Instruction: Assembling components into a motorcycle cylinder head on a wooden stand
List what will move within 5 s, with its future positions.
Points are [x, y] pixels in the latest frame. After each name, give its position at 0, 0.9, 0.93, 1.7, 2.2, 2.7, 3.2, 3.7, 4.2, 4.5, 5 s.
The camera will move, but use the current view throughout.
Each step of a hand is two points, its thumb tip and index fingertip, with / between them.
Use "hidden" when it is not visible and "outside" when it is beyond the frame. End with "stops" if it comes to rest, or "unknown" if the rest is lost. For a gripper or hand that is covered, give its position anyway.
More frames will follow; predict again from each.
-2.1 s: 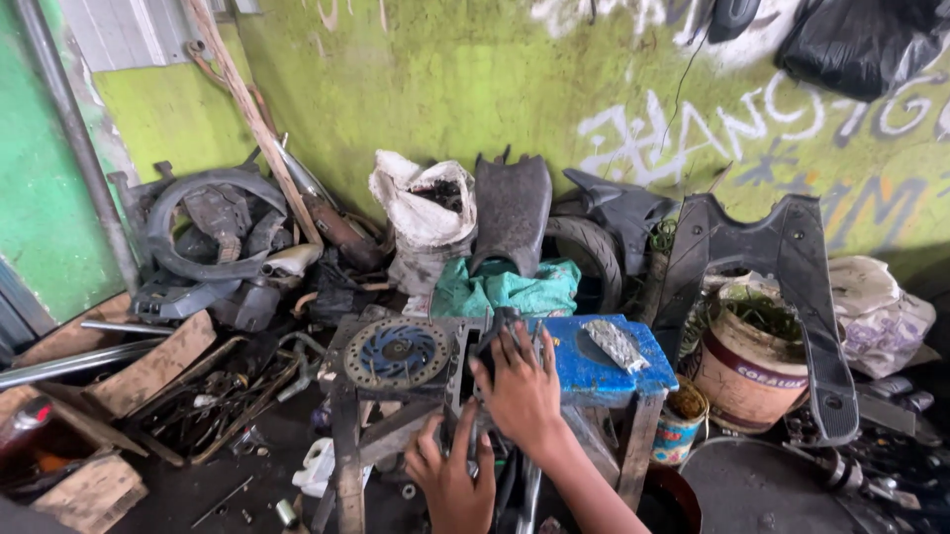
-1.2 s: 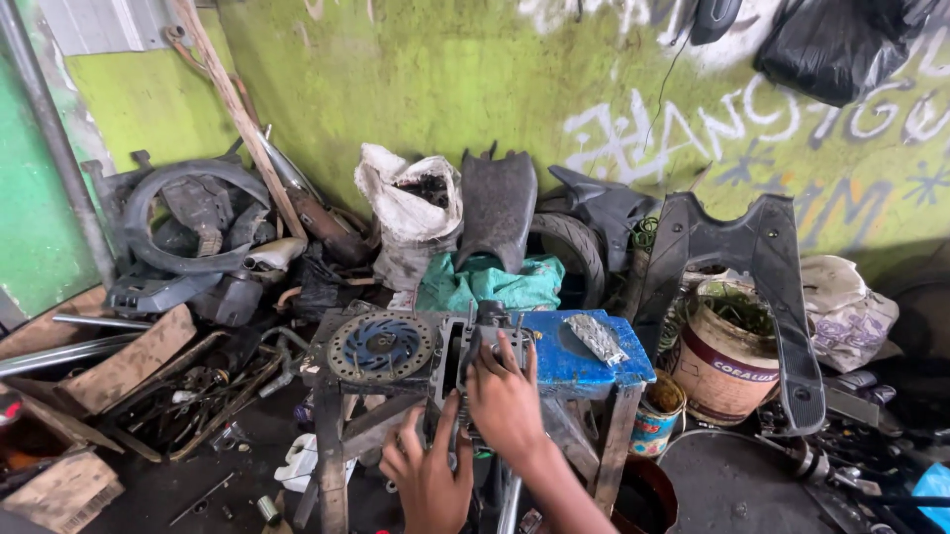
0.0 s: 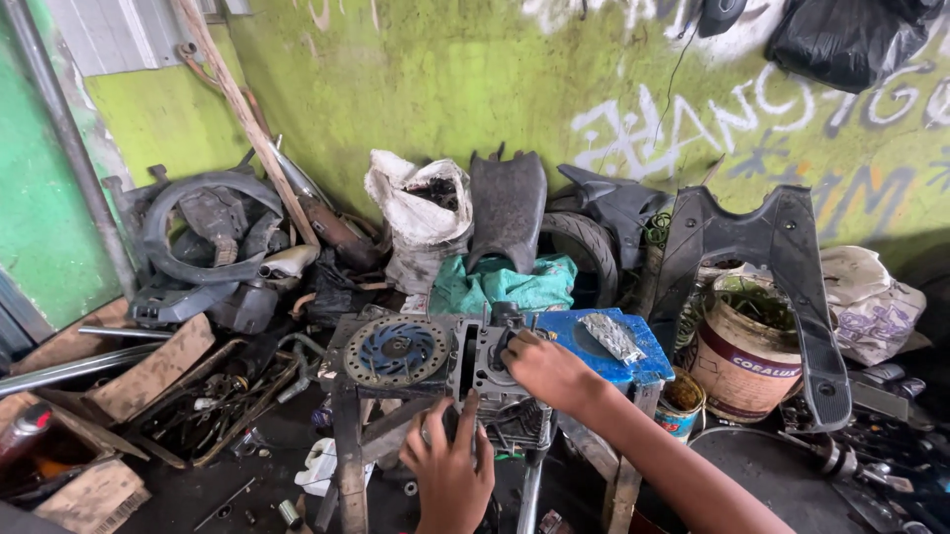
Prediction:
small dark abrasive cloth: [503, 349] [531, 356] [534, 361] [537, 345] [543, 354] [541, 373] [541, 368] [543, 369] [494, 364] [484, 359] [494, 349]
left hand: [484, 435]/[477, 396] [486, 449]/[474, 397] [484, 448]/[474, 398] [485, 453]/[474, 400] [486, 452]/[476, 398] [484, 459]/[474, 404] [469, 475]/[466, 411] [461, 478]/[442, 407] [472, 474]/[441, 410] [475, 472]/[436, 411] [479, 471]/[445, 407]
right hand: [531, 366]/[518, 358] [527, 396]/[532, 376] [532, 404]/[536, 380] [528, 372]/[539, 354] [540, 391]/[542, 375] [540, 405]/[544, 388] [542, 406]/[542, 384] [545, 404]/[546, 386] [471, 397]/[474, 376] [464, 380]/[482, 357] [474, 372]/[479, 355]

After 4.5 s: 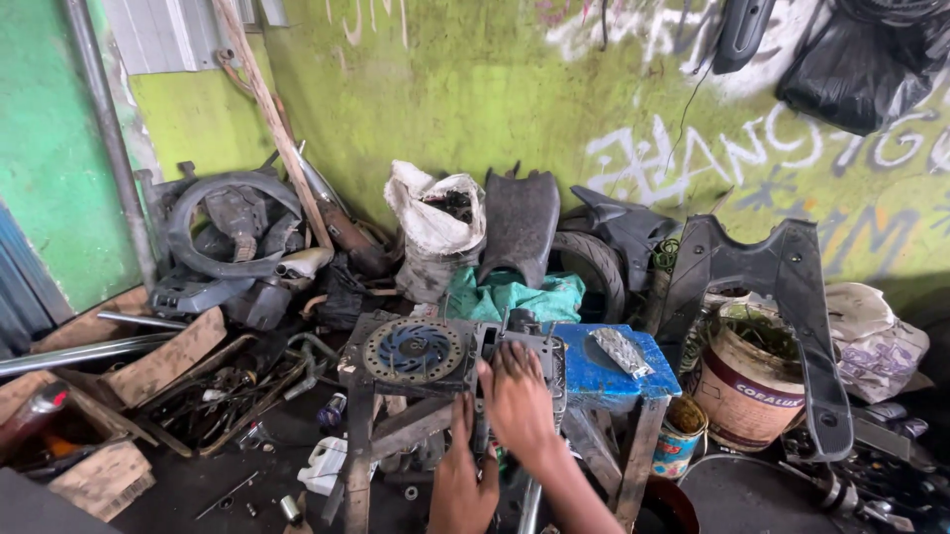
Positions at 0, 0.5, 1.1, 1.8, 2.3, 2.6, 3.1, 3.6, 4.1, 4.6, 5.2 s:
small dark abrasive cloth: [502, 350] [511, 342] [493, 343] [490, 332] [484, 347] [489, 366] [495, 370] [492, 382] [492, 380] [511, 382] [516, 366]
left hand: [488, 458]/[454, 397] [493, 455]/[464, 393] [492, 466]/[463, 397] [494, 460]/[461, 392] [494, 460]/[460, 394] [489, 452]/[459, 390] [492, 447]/[468, 419] [489, 445]/[467, 419] [489, 451]/[467, 421] [478, 444]/[472, 383] [480, 453]/[480, 394]
right hand: [483, 368]/[499, 350] [491, 363]/[496, 348] [474, 366]/[474, 348] [478, 356]/[478, 334] [474, 357]/[472, 340] [492, 380]/[478, 367] [487, 390]/[482, 374] [487, 403]/[480, 384] [484, 403]/[478, 382] [503, 414]/[496, 392] [491, 386]/[501, 365]

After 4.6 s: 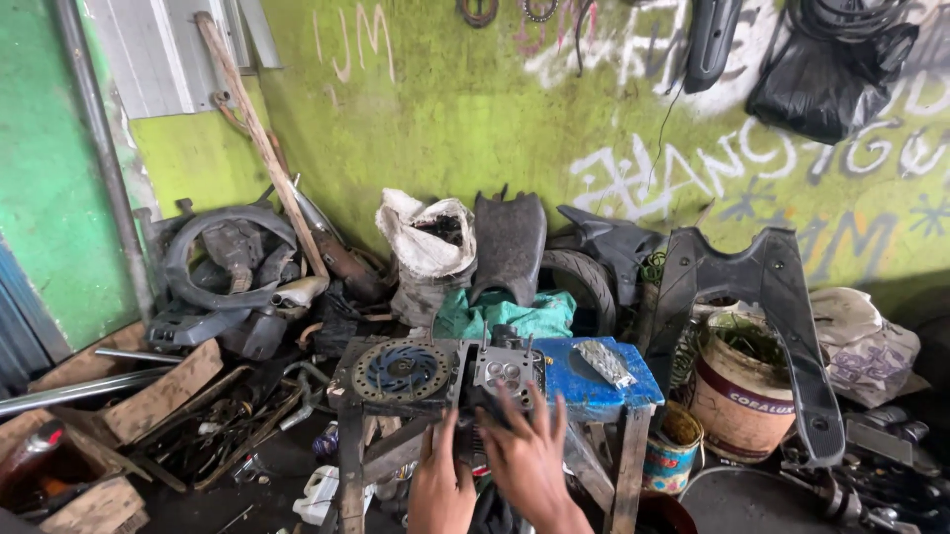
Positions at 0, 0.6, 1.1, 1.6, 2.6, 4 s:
small dark abrasive cloth: [488, 402] [494, 386] [493, 362] [491, 389] [491, 373] [500, 363]
left hand: [458, 465]/[450, 404] [462, 475]/[459, 415] [459, 467]/[463, 414] [465, 467]/[463, 413] [485, 448]/[477, 401] [494, 439]/[486, 398]
right hand: [482, 434]/[474, 413] [469, 407]/[480, 386] [472, 384]/[479, 370] [480, 406]/[485, 394] [474, 385]/[482, 368] [484, 382]/[489, 367]

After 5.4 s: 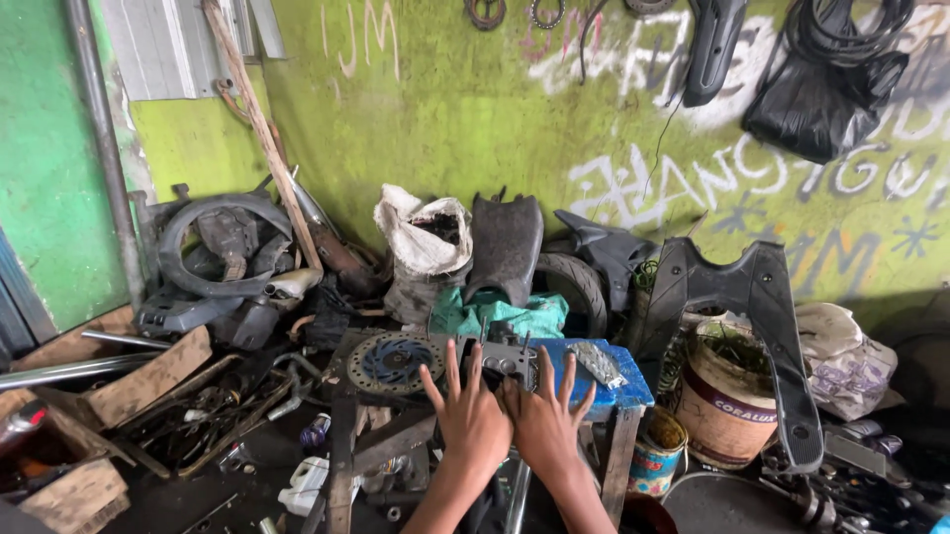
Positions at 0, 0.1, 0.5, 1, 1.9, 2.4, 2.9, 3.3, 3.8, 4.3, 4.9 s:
small dark abrasive cloth: [512, 386] [514, 389] [517, 399] [522, 411] [509, 378] [521, 388] [517, 381] stops
left hand: [493, 407]/[487, 405] [494, 418]/[488, 393] [491, 424]/[511, 381] [525, 468]/[514, 398] [517, 447]/[512, 387] [511, 439]/[507, 386] [509, 433]/[505, 386] [511, 431]/[500, 385] [513, 433]/[501, 391] [513, 431]/[504, 389] [505, 431]/[503, 386]
right hand: [509, 394]/[512, 395] [508, 396]/[515, 394] [522, 415]/[530, 397] [541, 407]/[545, 406] [525, 409]/[526, 383] [535, 399]/[536, 386] [536, 395]/[529, 381] [543, 398]/[528, 395] [528, 392]/[538, 405] [534, 395]/[530, 405] [527, 393]/[529, 401]

